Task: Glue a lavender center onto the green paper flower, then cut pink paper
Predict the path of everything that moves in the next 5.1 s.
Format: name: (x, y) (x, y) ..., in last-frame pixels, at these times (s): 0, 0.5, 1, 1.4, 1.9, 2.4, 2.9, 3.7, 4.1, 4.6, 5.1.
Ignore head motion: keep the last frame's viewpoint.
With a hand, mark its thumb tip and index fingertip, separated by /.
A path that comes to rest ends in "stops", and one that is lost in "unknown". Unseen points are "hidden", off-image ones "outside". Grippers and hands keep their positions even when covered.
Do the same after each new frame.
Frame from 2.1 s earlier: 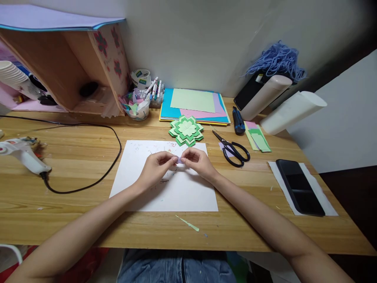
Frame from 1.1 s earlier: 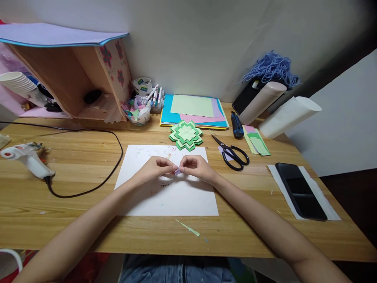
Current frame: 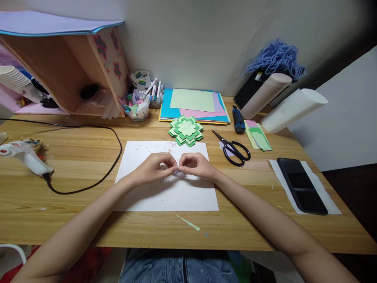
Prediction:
small lavender paper piece: (177, 171) (177, 169) (177, 170) (177, 171) (177, 173) (177, 173) (177, 171) (177, 169) (178, 166) stops

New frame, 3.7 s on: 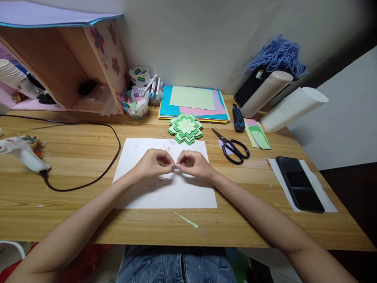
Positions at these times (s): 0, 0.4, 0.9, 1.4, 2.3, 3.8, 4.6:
small lavender paper piece: (176, 167) (177, 164) (177, 159) (177, 162) (175, 163) (178, 160) (176, 154)
left hand: (175, 167)/(174, 167) (176, 163)/(175, 165) (178, 161)/(178, 162) (177, 160)/(178, 165) (176, 157)/(178, 161) (177, 159)/(177, 162) (175, 154)/(175, 157)
right hand: (177, 166)/(178, 166) (177, 164)/(179, 163) (178, 159)/(180, 159) (179, 159)/(178, 157) (180, 162)/(176, 160) (180, 157)/(180, 159) (180, 155)/(180, 154)

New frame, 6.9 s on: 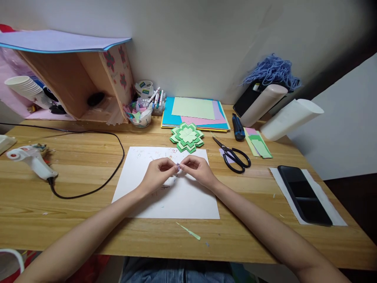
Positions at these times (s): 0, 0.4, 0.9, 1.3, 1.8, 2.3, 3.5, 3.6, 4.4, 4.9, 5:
small lavender paper piece: (178, 167) (180, 170) (178, 172) (178, 173) (179, 168) (176, 164) outside (18, 170) (48, 173) stops
white hot glue gun: (32, 158) (32, 158) (32, 158) (32, 158) (32, 158) (32, 158) (41, 154) (58, 150) (63, 168) stops
left hand: (180, 167)/(178, 171) (180, 169)/(178, 173) (179, 169)/(177, 174) (180, 170)/(177, 175) (180, 167)/(179, 172) (178, 164)/(174, 170) outside/(3, 178) (17, 170)/(22, 171) (50, 171)/(52, 174) (54, 174)/(53, 175) (54, 174)/(52, 176)
right hand: (181, 166)/(180, 167) (181, 167)/(180, 168) (179, 168)/(180, 172) (179, 169)/(181, 175) (182, 166)/(183, 170) (180, 164)/(180, 165) (51, 166)/(55, 166) (66, 161)/(70, 161) (79, 177)/(82, 178) stops

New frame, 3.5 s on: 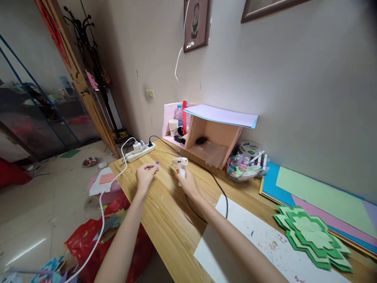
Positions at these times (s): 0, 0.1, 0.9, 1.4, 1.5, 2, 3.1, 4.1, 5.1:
small lavender paper piece: (157, 164) (165, 166) (173, 176) stops
white hot glue gun: (181, 165) (194, 170) (193, 183) stops
left hand: (159, 165)/(157, 166) (166, 167)/(164, 167) (175, 176)/(173, 178) (175, 179)/(173, 179) stops
right hand: (178, 174)/(177, 173) (190, 177)/(188, 177) (191, 194)/(189, 194) stops

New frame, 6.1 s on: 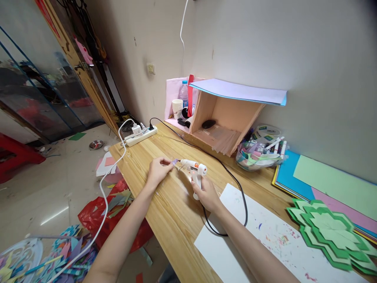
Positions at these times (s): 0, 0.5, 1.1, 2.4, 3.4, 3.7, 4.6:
small lavender paper piece: (174, 162) (172, 157) (187, 176) (190, 184) (191, 186) (191, 183) (191, 178)
white hot glue gun: (196, 171) (188, 153) (183, 156) stops
left hand: (174, 164)/(172, 164) (172, 158)/(170, 159) (186, 177)/(183, 176) (191, 186)/(189, 184) (191, 189)/(189, 189) (192, 185)/(189, 186) (191, 181)/(190, 178)
right hand: (193, 181)/(192, 184) (185, 164)/(183, 162) (197, 172)/(193, 175) (193, 184)/(193, 187) (192, 186)/(193, 187) (192, 185)/(194, 187) (193, 181)/(193, 186)

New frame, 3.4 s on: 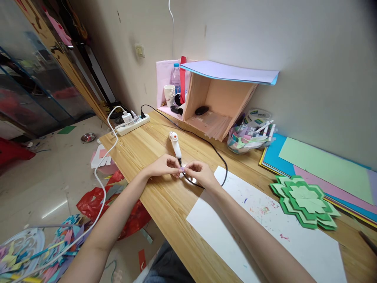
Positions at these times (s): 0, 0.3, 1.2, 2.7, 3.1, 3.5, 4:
small lavender paper piece: (183, 170) (182, 167) (183, 163) (164, 151) stops
white hot glue gun: (175, 142) (175, 142) (175, 142) (184, 150) stops
left hand: (183, 172)/(181, 173) (183, 168)/(181, 170) (182, 165)/(182, 163) (165, 148)/(163, 150) stops
right hand: (184, 169)/(185, 171) (184, 169)/(186, 171) (184, 165)/(185, 169) (183, 160)/(180, 163) (182, 163)/(180, 164) (182, 163)/(183, 167) (182, 163)/(184, 167)

